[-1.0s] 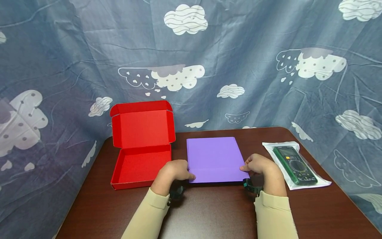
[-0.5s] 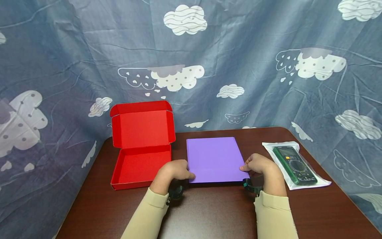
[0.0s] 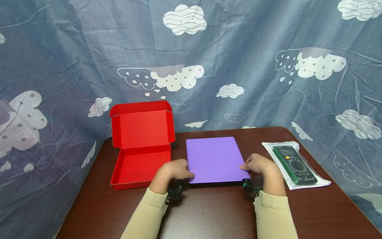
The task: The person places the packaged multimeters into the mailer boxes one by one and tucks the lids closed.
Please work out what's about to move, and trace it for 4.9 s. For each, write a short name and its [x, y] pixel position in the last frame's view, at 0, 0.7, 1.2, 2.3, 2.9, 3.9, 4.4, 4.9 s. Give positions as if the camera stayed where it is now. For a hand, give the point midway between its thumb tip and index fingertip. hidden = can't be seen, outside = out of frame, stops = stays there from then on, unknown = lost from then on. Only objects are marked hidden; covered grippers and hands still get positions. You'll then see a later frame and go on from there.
left hand: [197, 180] [197, 181] [195, 179] [195, 177] [196, 177] [198, 171] stops

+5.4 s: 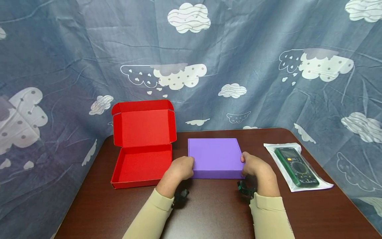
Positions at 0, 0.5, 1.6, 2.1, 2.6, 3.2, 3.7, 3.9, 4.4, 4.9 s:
purple mailer box: [215, 159] [219, 155] [229, 146] stops
left hand: [198, 171] [201, 167] [215, 164] [207, 159] [171, 142] [151, 142] [141, 144] [136, 146] [132, 150] [131, 152]
right hand: [253, 170] [254, 167] [260, 155] [264, 154] [274, 154] [281, 155] [287, 155] [289, 156] [289, 158] [287, 160]

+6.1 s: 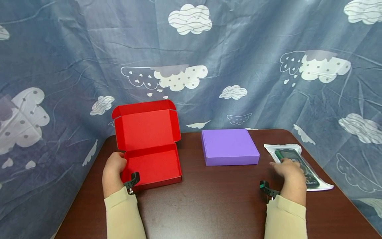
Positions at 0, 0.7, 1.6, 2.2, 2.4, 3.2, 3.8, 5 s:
red mailer box: hidden [158, 150] [176, 155] [180, 157] stops
green multimeter in plastic pouch: [302, 167] [302, 167] [302, 167] [302, 167] [302, 167] [296, 164] [292, 164] [290, 165]

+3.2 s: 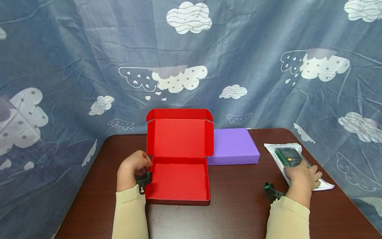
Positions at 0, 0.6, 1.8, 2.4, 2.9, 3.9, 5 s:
green multimeter in plastic pouch: [297, 165] [292, 164] [291, 165] [291, 165] [289, 164] [288, 162] [285, 157]
right hand: [306, 166] [304, 169] [301, 170] [301, 170] [302, 169] [300, 164] [297, 155]

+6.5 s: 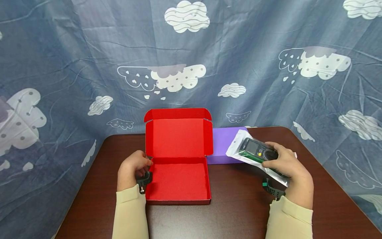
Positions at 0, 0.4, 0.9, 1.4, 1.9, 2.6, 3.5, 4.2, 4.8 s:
green multimeter in plastic pouch: [261, 155] [258, 156] [253, 157] [247, 159] [244, 161] [231, 163] [216, 166] [205, 172] [200, 175]
right hand: [273, 155] [269, 155] [264, 157] [260, 159] [256, 162] [244, 165] [226, 167] [214, 173] [206, 176]

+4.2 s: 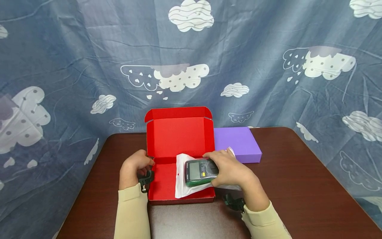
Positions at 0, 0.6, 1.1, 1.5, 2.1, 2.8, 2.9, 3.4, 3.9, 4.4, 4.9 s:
green multimeter in plastic pouch: [207, 172] [202, 174] [196, 176] [193, 178] [192, 178] [188, 178] [187, 178] [184, 178] stops
right hand: [216, 173] [208, 175] [202, 178] [199, 179] [197, 181] [194, 181] [193, 181] stops

